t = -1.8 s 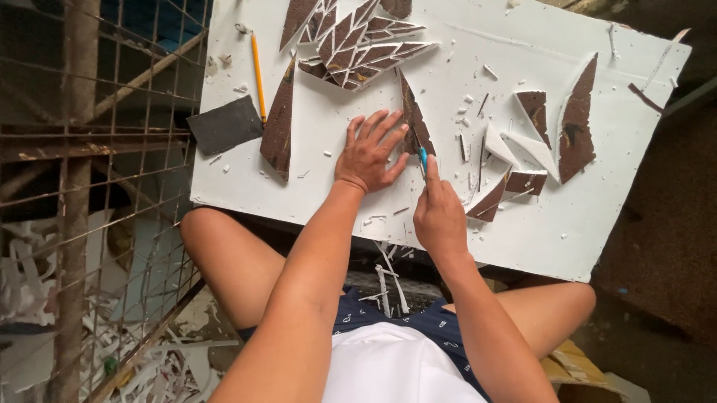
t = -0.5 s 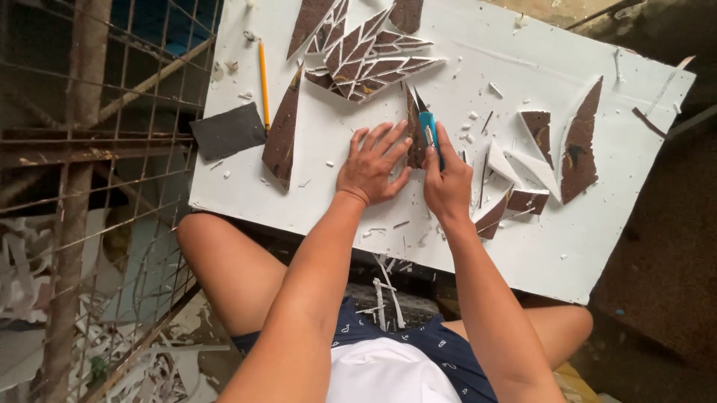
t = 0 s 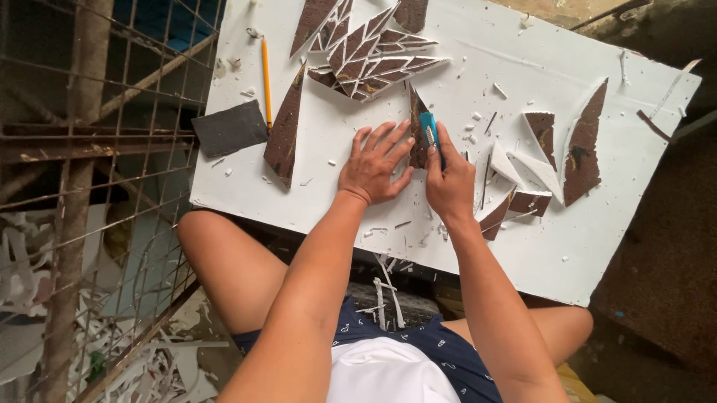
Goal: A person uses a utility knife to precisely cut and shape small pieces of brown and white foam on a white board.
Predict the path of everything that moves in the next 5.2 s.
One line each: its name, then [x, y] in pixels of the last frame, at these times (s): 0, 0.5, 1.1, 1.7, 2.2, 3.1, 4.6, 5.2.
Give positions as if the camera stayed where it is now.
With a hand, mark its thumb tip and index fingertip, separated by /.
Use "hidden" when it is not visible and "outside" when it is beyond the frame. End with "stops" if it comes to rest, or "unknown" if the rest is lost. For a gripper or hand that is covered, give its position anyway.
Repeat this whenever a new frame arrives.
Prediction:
blue utility knife: [429, 131] [429, 130] [430, 133] [434, 145] [436, 156] [437, 175] [454, 187] [432, 138]
right hand: [433, 149]/[436, 122] [434, 150]/[437, 123] [438, 152]/[439, 126] [443, 165]/[442, 140] [443, 177]/[442, 152] [444, 195]/[444, 170] [458, 208]/[461, 184] [439, 156]/[442, 132]

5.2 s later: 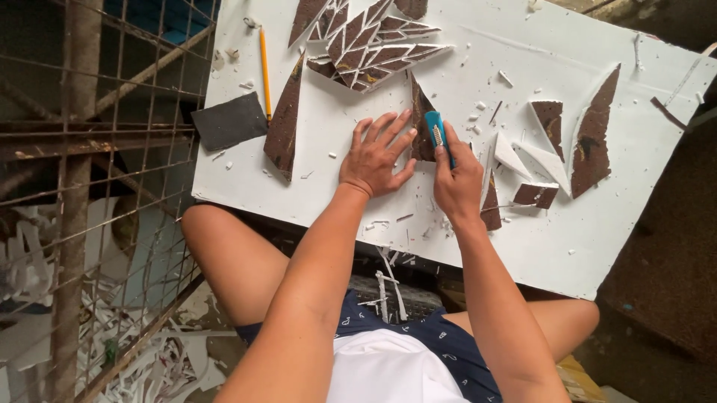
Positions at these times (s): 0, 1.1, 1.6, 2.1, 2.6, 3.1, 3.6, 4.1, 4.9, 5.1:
blue utility knife: [435, 129] [439, 165] [442, 193] [423, 151] [417, 131] [420, 134] [426, 170] [429, 194] [436, 129] [435, 130]
right hand: [442, 147]/[445, 122] [446, 184]/[446, 161] [448, 212]/[449, 188] [421, 181]/[429, 149] [414, 161]/[423, 129] [418, 165]/[427, 132] [424, 202]/[434, 167] [428, 226]/[437, 193] [441, 147]/[442, 123] [442, 148]/[442, 122]

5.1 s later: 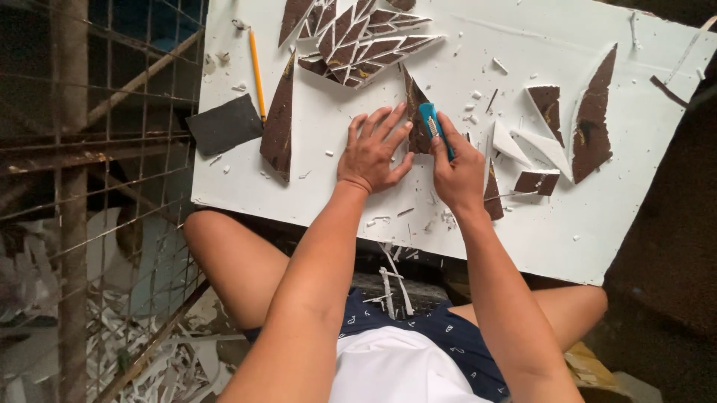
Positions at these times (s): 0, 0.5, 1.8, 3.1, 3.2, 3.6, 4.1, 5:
blue utility knife: [431, 122] [431, 120] [438, 171] [432, 145] [434, 150] [432, 154] [427, 129] [427, 129]
right hand: [439, 139]/[438, 114] [440, 137]/[439, 112] [447, 192]/[446, 168] [434, 162]/[440, 137] [435, 167]/[440, 142] [434, 171]/[438, 147] [429, 146]/[433, 121] [430, 146]/[434, 121]

